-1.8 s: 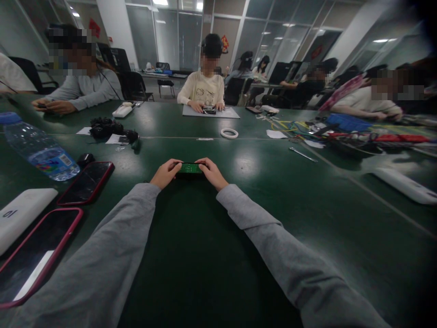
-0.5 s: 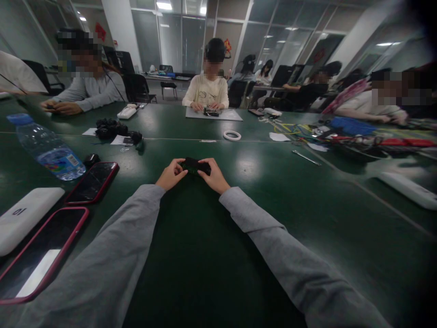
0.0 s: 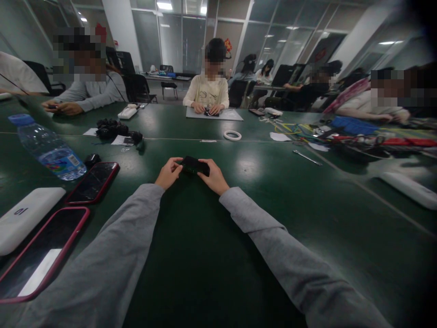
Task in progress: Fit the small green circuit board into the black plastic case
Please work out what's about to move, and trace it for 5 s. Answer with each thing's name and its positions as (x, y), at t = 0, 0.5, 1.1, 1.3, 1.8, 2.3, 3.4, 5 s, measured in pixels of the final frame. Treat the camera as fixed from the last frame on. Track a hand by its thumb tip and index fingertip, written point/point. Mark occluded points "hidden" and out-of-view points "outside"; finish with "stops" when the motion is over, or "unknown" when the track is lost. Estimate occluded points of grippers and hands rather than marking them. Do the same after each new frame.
black plastic case: (194, 166) (186, 170) (188, 169) (188, 168) (190, 168) (189, 168) (189, 169) (207, 156)
right hand: (200, 173)/(199, 160) (200, 178)/(191, 165) (193, 177)/(192, 167) (193, 176)/(193, 166) (194, 174)/(197, 162) (193, 176)/(196, 163) (193, 176)/(196, 163) (209, 162)/(216, 153)

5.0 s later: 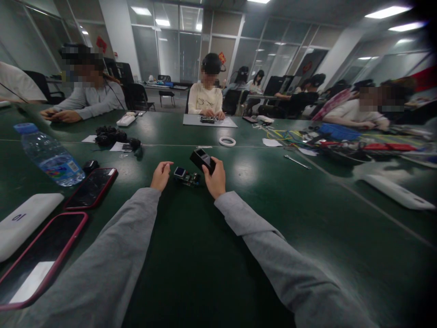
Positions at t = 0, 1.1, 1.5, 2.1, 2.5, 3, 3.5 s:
small green circuit board with screen: (186, 177) (193, 170) (185, 174) (185, 174) stops
right hand: (205, 167)/(211, 158) (192, 178)/(195, 167) (186, 184)/(188, 171) (187, 185)/(188, 171) (188, 185)/(188, 171) (192, 184)/(189, 172) (193, 184)/(189, 173)

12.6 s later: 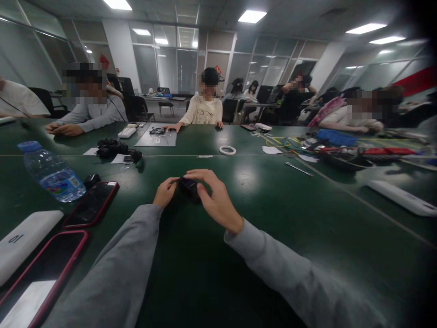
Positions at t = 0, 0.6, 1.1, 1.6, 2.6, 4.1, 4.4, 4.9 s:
black plastic case: (190, 188) (189, 189) (189, 190) (189, 190) (203, 182) (203, 184) (203, 185) (204, 176)
left hand: (178, 183)/(180, 180) (176, 183)/(179, 180) (178, 180)/(179, 180) (175, 179)/(178, 179) (182, 183)/(180, 181) (183, 185)/(179, 181) (183, 185)/(175, 184) (184, 200)/(185, 184)
right hand: (199, 184)/(186, 176) (192, 201)/(193, 182) (190, 202)/(192, 184) (190, 199)/(191, 183) (208, 181)/(208, 175) (211, 179)/(214, 178) (206, 183)/(211, 180) (207, 185)/(210, 175)

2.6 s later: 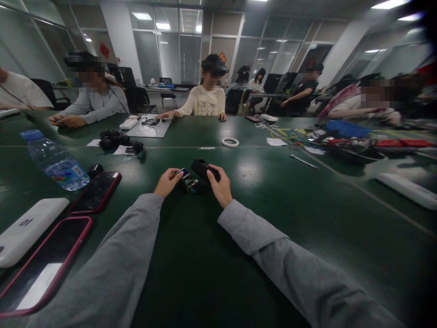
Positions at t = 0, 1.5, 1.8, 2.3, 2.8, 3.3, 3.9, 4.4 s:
left hand: (184, 173)/(181, 172) (184, 175)/(180, 172) (184, 175)/(176, 175) (185, 190)/(186, 174) (190, 189)/(185, 174) stops
right hand: (210, 172)/(210, 166) (212, 170)/(215, 169) (208, 174)/(213, 170) (208, 176)/(212, 165) (202, 180)/(204, 170) (201, 181)/(202, 170) (213, 172)/(213, 167) (199, 179)/(207, 169)

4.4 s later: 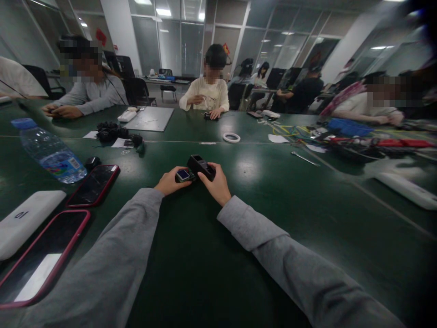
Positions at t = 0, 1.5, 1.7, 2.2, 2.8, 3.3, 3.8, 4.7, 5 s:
black plastic case: (201, 168) (212, 164) (210, 164) (209, 166) (206, 166) (204, 166) (203, 166) (209, 166) (209, 166)
left hand: (190, 183)/(187, 170) (183, 178)/(180, 162) (184, 181)/(183, 164) (188, 184)/(179, 174) (191, 186)/(182, 176) (191, 185)/(182, 176) stops
right hand: (200, 174)/(208, 164) (213, 168)/(220, 160) (211, 169)/(219, 162) (209, 170)/(218, 165) (207, 172)/(214, 167) (206, 174)/(210, 164) (205, 175)/(208, 164) (210, 171)/(212, 163) (210, 171)/(212, 163)

